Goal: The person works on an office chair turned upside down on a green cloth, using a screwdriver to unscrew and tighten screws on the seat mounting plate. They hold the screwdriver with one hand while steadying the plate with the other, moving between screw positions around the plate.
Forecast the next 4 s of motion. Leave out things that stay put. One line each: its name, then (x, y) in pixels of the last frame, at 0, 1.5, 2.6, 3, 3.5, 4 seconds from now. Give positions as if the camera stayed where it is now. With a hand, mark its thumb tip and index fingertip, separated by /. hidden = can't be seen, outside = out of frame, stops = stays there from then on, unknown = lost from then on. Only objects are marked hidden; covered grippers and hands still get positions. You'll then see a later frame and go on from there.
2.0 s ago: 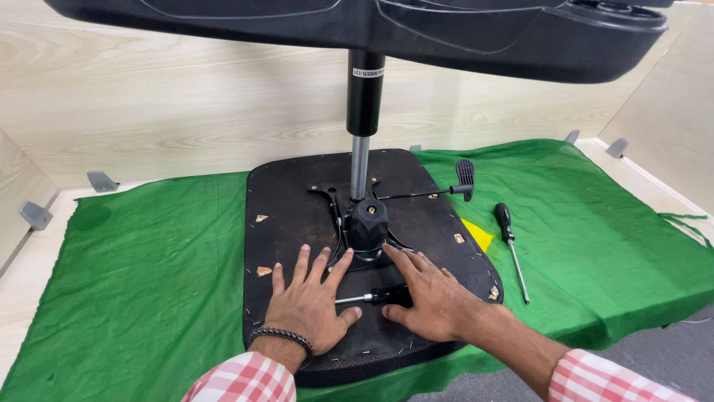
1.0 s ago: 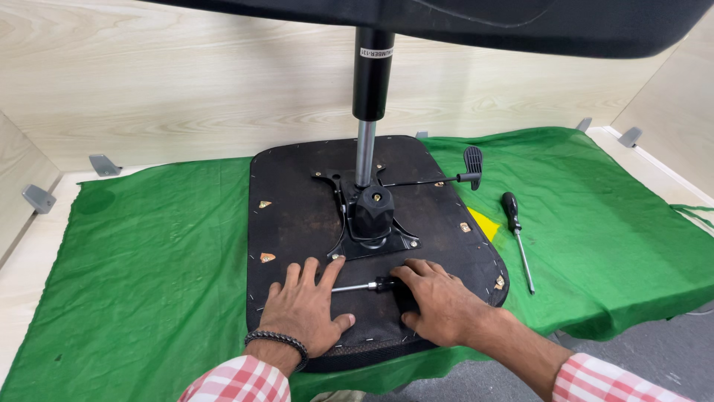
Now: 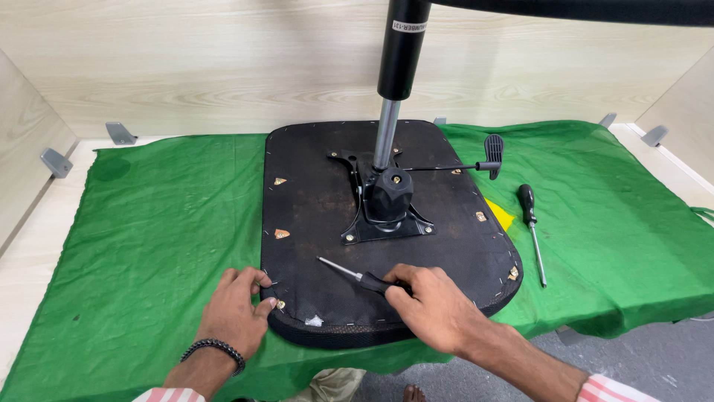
black-handled screwdriver: (369, 281) (313, 290) (290, 286) (288, 281) (270, 261) (274, 237)
left hand: (272, 302)/(265, 283) (282, 311)/(285, 304) (275, 310)/(280, 310) (274, 309)/(284, 304) (282, 305)/(279, 298) (289, 284)/(284, 287)
right hand: (393, 292)/(393, 288) (315, 302)/(325, 284) (292, 299)/(308, 281) (293, 295)/(312, 283) (252, 267)/(295, 253) (254, 254)/(296, 214)

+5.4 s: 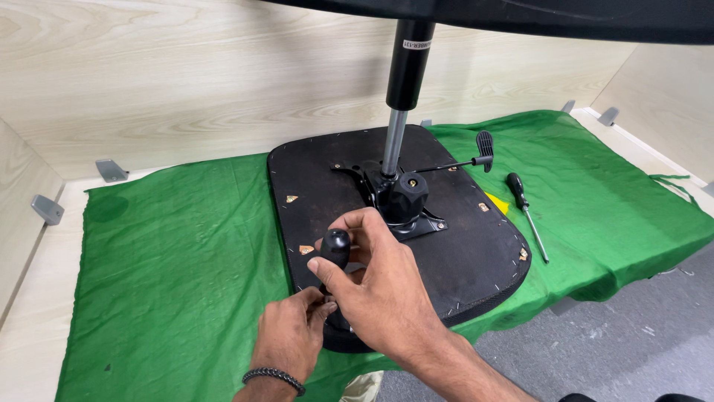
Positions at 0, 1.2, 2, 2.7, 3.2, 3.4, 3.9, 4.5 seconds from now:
black-handled screwdriver: (332, 257) (316, 257) (334, 269) (332, 271) (330, 269) (332, 269) stops
right hand: (315, 263)/(333, 233) (307, 267)/(324, 236) (310, 276)/(338, 238) (316, 283)/(353, 264) (312, 281)/(352, 255) (323, 287)/(348, 244) (314, 278)/(335, 241) (324, 284)/(337, 246)

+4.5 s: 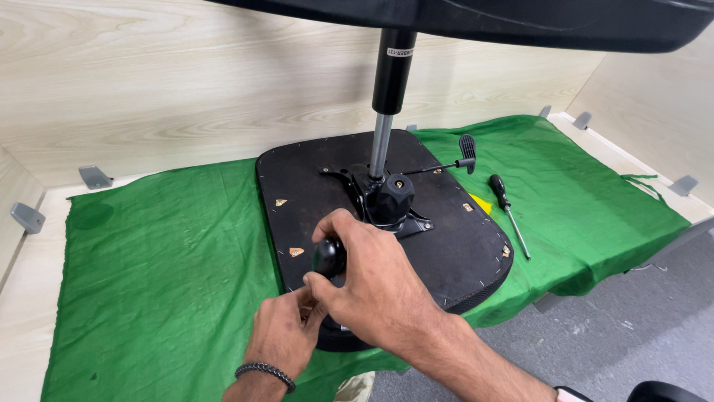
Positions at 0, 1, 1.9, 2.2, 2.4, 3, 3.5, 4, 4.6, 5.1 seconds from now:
right hand: (314, 281)/(326, 245) (306, 259)/(323, 222) (322, 262)/(324, 231) (314, 264)/(332, 232) (325, 261)/(323, 228) (332, 258)/(333, 224) (330, 260)/(337, 228) (322, 259)/(328, 231) (325, 264)/(335, 227) (313, 263)/(316, 228)

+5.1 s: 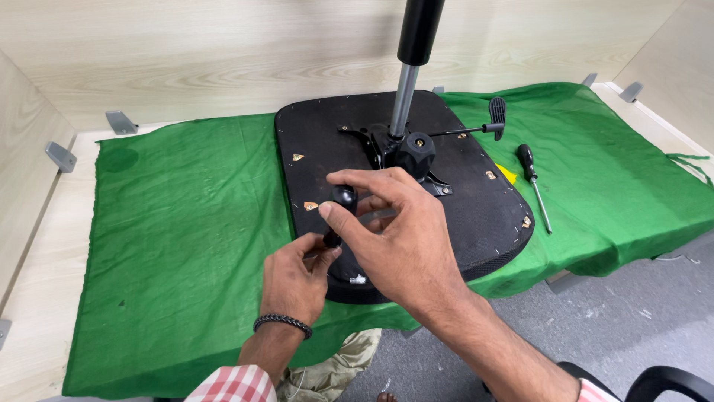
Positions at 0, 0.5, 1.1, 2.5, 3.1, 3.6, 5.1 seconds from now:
right hand: (327, 208)/(332, 175) (332, 203)/(337, 182) (337, 198)/(333, 168) (337, 211)/(355, 178) (340, 216)/(343, 178) (348, 209)/(350, 173) (344, 213)/(345, 172)

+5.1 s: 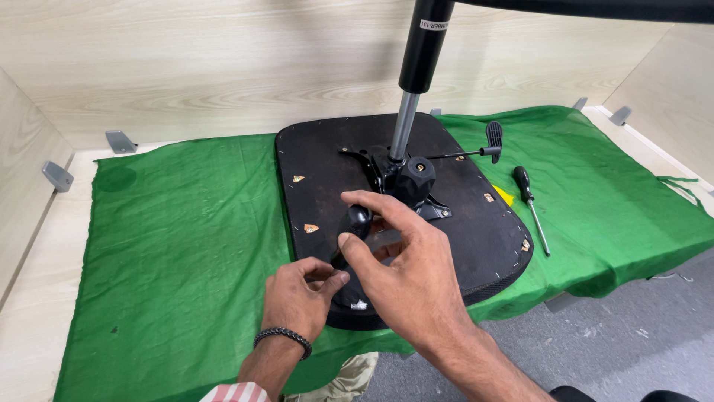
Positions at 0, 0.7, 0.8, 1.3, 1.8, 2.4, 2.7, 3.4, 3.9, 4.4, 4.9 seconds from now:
right hand: (345, 242)/(346, 200) (342, 240)/(351, 199) (345, 238)/(366, 193) (343, 238)/(341, 202) (347, 240)/(355, 199) (343, 233)/(345, 196) (347, 239)/(351, 200) (346, 233)/(351, 193) (335, 237)/(342, 192) (340, 235)/(338, 200) (339, 235)/(344, 202)

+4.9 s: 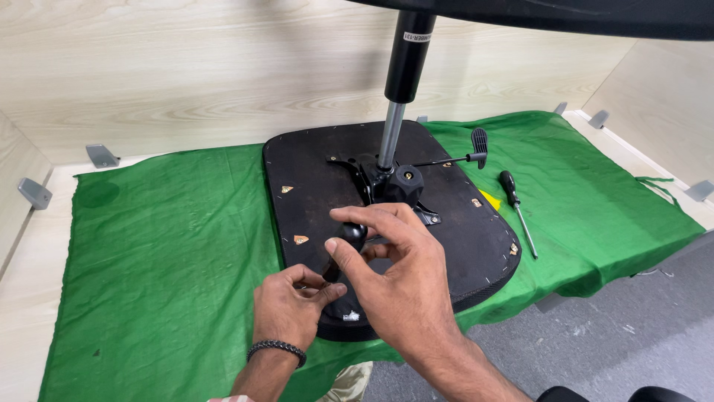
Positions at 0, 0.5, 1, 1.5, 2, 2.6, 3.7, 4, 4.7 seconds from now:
right hand: (330, 246)/(334, 213) (332, 245)/(333, 212) (329, 245)/(335, 206) (333, 245)/(330, 211) (338, 238)/(332, 213) (340, 239)/(358, 201) (337, 247)/(351, 196) (351, 247)/(343, 205) (333, 239)/(336, 204)

